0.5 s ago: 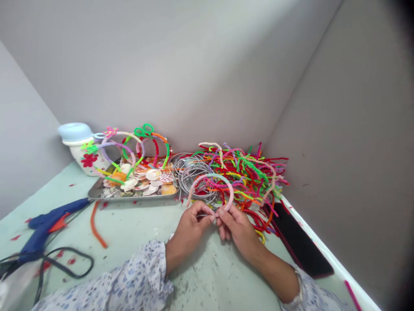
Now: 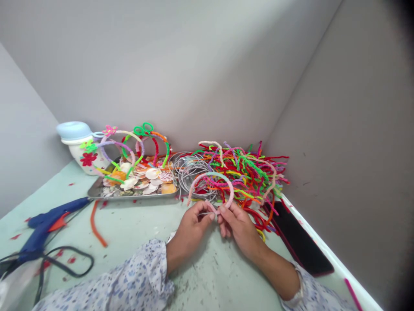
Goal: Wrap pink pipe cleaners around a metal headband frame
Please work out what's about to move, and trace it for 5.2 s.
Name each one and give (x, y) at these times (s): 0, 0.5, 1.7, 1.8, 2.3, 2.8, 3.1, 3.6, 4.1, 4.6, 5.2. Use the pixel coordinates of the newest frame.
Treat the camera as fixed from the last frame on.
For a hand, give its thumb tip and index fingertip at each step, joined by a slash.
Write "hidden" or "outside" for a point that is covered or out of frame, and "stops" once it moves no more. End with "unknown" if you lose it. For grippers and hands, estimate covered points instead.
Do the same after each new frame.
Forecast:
left hand: (217, 214)/(218, 216) (216, 214)/(217, 216) (217, 214)/(218, 215) (217, 213)/(218, 214) (216, 215)/(219, 216) (216, 215)/(219, 216) (216, 214)/(218, 216) (213, 208)/(213, 220) (217, 210)/(215, 219) (218, 211)/(216, 222) (220, 212)/(218, 227)

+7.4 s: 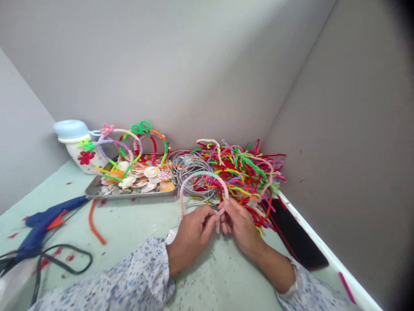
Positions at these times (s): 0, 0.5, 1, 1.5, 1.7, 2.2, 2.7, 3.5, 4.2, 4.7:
right hand: (225, 201)/(220, 210) (224, 201)/(219, 210) (224, 201)/(219, 211) (224, 201)/(219, 211) (224, 201)/(220, 211) (223, 201)/(219, 212) (224, 201)/(219, 211) (223, 203)/(219, 214) (217, 206)/(219, 215) (218, 206)/(220, 214)

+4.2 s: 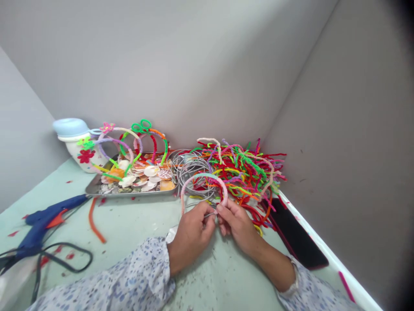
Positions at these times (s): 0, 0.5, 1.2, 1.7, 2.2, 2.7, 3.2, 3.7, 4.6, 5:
headband wrapped in pink pipe cleaners: (205, 175) (206, 174) (206, 173) (207, 170) (209, 168) (209, 165) (210, 163) (210, 162) (209, 171) (209, 170)
left hand: (214, 215)/(217, 220) (215, 216)/(218, 219) (211, 215)/(214, 219) (212, 214)/(211, 214) (215, 213)/(215, 216) (214, 209)/(217, 214) (213, 207)/(213, 217) (212, 207)/(211, 214) (213, 207)/(215, 211) (213, 208)/(216, 209)

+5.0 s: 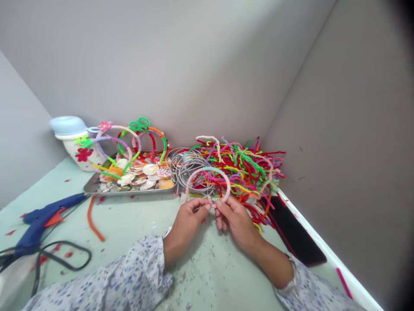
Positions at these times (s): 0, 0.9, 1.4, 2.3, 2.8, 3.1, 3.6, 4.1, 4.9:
left hand: (212, 206)/(215, 207) (212, 207)/(215, 210) (212, 209)/(215, 210) (212, 208)/(216, 208) (211, 208)/(213, 212) (212, 209)/(216, 210) (213, 209)/(216, 216) (213, 210)/(217, 211) (212, 204)/(212, 215)

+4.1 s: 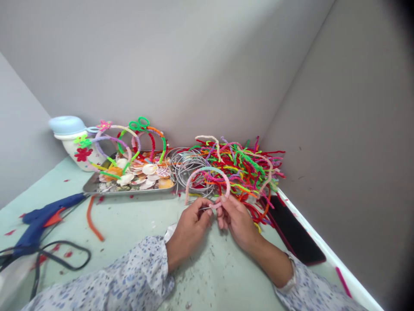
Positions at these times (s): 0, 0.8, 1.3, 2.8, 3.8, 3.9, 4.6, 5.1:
left hand: (212, 210)/(217, 210) (212, 204)/(212, 214) (214, 206)/(213, 217) (214, 211)/(216, 218) stops

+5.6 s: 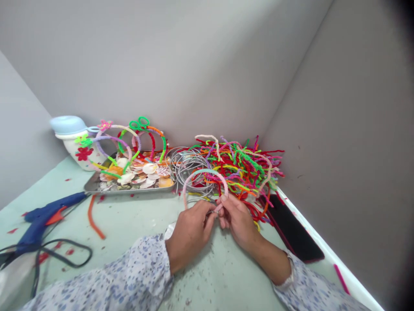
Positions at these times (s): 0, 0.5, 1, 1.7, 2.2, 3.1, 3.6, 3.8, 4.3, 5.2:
headband wrapped in pink pipe cleaners: (206, 170) (205, 170) (204, 170) (205, 169) (204, 165) (206, 163) (208, 161) (208, 162) (208, 163) (207, 160)
left hand: (214, 214)/(220, 215) (212, 213)/(217, 215) (211, 214)/(216, 216) (212, 213)/(214, 217) (211, 212)/(212, 216) (217, 214)/(214, 222) (212, 206)/(212, 219) (213, 206)/(214, 219) (211, 206)/(214, 217) (211, 205)/(213, 211)
right hand: (223, 196)/(218, 204) (222, 196)/(217, 205) (222, 196)/(217, 205) (220, 197)/(217, 206) (217, 199)/(214, 211) stops

